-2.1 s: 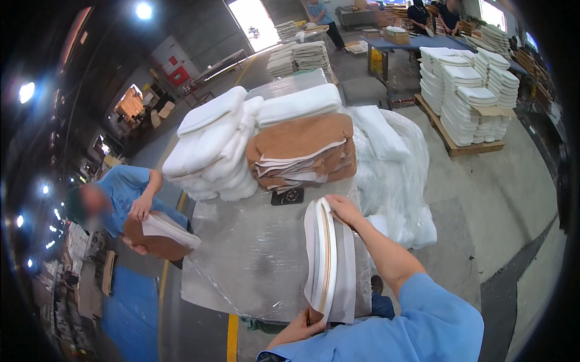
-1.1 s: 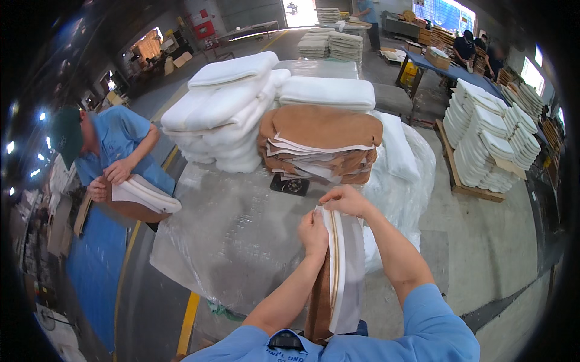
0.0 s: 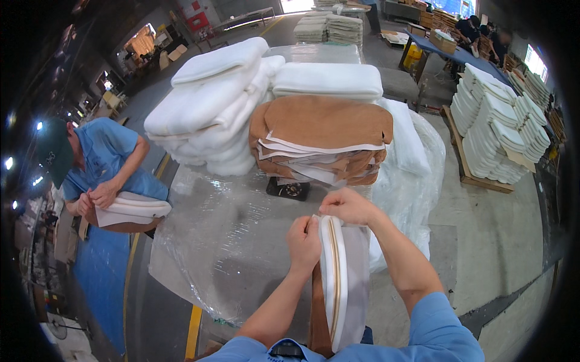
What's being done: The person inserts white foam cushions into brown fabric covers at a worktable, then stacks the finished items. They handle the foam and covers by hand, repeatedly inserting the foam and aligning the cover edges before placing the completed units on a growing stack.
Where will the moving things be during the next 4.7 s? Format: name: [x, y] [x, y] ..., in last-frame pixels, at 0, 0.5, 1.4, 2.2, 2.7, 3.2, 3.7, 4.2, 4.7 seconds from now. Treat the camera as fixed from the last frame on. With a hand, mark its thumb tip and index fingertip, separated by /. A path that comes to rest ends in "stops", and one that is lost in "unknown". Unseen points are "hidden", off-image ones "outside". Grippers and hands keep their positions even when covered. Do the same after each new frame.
foam cushion in brown fabric cover: [339, 281] [337, 281] [329, 263] [330, 266] [327, 271] [320, 269] [311, 239] [308, 246] [304, 249]
left hand: [314, 220]/[315, 224] [315, 222]/[317, 225] [320, 240]/[319, 235] [352, 192]/[355, 206] [346, 202]/[350, 209] [311, 231]/[325, 243] [300, 193]/[310, 213] [286, 185]/[303, 179] [273, 180]/[277, 170]
right hand: [323, 213]/[323, 213] [320, 220]/[321, 216] [324, 228]/[327, 229] [323, 239]/[318, 233] [325, 249]/[319, 242] [328, 260]/[316, 252] [314, 239]/[308, 239] [305, 232]/[300, 229] [298, 166]/[279, 165]

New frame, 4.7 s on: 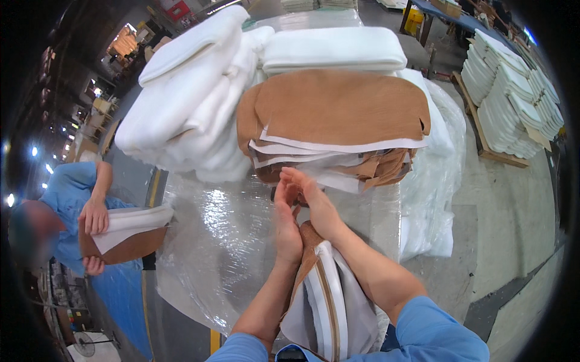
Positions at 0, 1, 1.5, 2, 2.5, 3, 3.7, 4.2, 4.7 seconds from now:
foam cushion in brown fabric cover: [328, 297] [337, 298] [336, 297] [337, 297] [339, 298] [340, 302] [333, 290] [331, 300] [334, 290]
left hand: [276, 201]/[281, 178] [303, 243]/[301, 232] [302, 232]/[304, 227] [305, 235]/[306, 233] [309, 238]/[306, 233] [400, 222]/[388, 227] [268, 184]/[292, 178] [298, 189]/[304, 164] [306, 239]/[307, 221]
right hand: [310, 179]/[283, 174] [330, 233]/[319, 223] [324, 232]/[318, 227] [325, 232]/[316, 224] [323, 236]/[312, 232] [324, 251]/[319, 253] [351, 152]/[320, 147] [322, 194]/[300, 157] [336, 242]/[325, 215]

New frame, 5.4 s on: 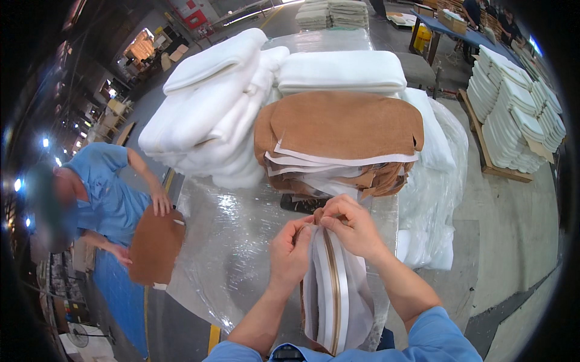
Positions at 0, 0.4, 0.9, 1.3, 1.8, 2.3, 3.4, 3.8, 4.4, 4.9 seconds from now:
foam cushion in brown fabric cover: [333, 282] [335, 283] [330, 289] [334, 295] [336, 277] [330, 291] [335, 341] [334, 340] [342, 340] [340, 338]
left hand: [307, 227]/[311, 225] [317, 240]/[315, 235] [350, 181]/[360, 186] [374, 199]/[380, 207] [309, 309]/[310, 309] [264, 323]/[250, 310] [262, 357]/[270, 355] [310, 324]/[302, 308] [304, 314]/[303, 319] [297, 316]/[296, 313]
right hand: [326, 226]/[324, 218] [326, 233]/[322, 225] [323, 238]/[314, 233] [331, 245]/[328, 242] [319, 194]/[310, 197] [425, 238]/[405, 223] [379, 306]/[381, 306] [361, 308]/[362, 307] [365, 290]/[360, 293] [357, 292]/[355, 288]

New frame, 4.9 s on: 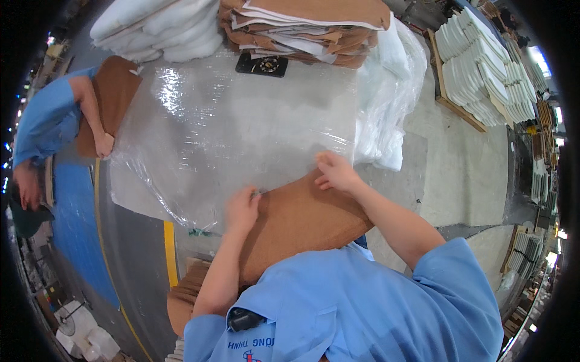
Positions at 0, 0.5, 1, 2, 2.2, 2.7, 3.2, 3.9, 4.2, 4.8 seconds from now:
foam cushion in brown fabric cover: [304, 222] [293, 214] [278, 194] [299, 190] [297, 194] [293, 193] [285, 197] [277, 183] [283, 179] [292, 209]
left hand: [257, 193]/[255, 192] [196, 243]/[225, 238] [172, 213]/[199, 199] [263, 194]/[241, 176] [280, 205]/[263, 183] [280, 212]/[267, 190] [209, 212]/[205, 200] [185, 201]/[190, 185] [180, 202]/[197, 179] [224, 234]/[224, 219]
right hand: [320, 162]/[316, 159] [373, 167]/[353, 171] [366, 118]/[342, 133] [300, 241]/[283, 219] [326, 194]/[326, 164] [315, 214]/[316, 187] [363, 149]/[350, 152] [360, 124]/[337, 120] [368, 117]/[351, 115] [367, 157]/[361, 150]

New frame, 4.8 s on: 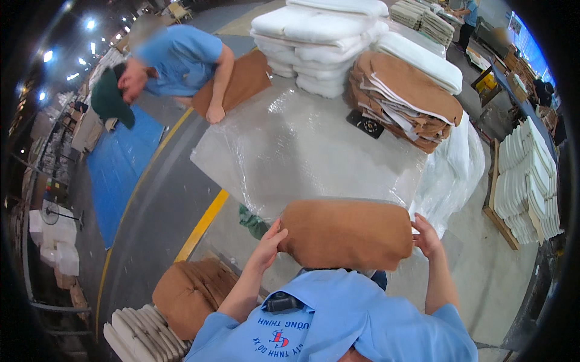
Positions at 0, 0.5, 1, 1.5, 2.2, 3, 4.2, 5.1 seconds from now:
foam cushion in brown fabric cover: [346, 233] [350, 224] [348, 236] [343, 243] [346, 230] [372, 209] [219, 316] [182, 319]
left hand: [286, 226]/[288, 218] [263, 204]/[289, 209] [289, 230]/[299, 234] [342, 247]/[338, 224] [299, 229]/[288, 220] [339, 242]/[321, 222] [219, 357]/[221, 352] [205, 331]/[213, 327]
right hand: [416, 216]/[412, 213] [436, 210]/[417, 214] [399, 234]/[394, 232] [356, 256]/[357, 232] [385, 253]/[374, 223] [418, 209]/[415, 193] [228, 349]/[219, 344] [182, 282]/[189, 281]

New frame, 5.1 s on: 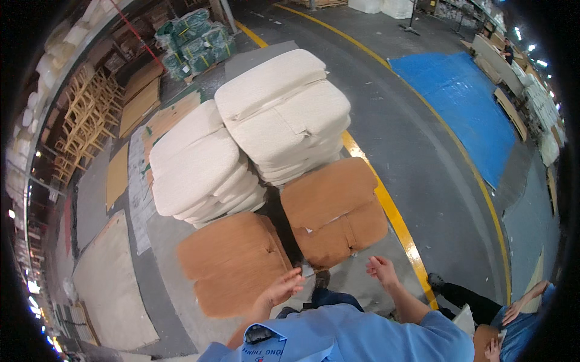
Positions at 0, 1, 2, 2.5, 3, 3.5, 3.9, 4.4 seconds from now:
left hand: [301, 276]/[301, 269] outside unknown
right hand: [371, 256]/[367, 258] [273, 263]/[283, 264] [185, 359]/[186, 353] outside outside unknown

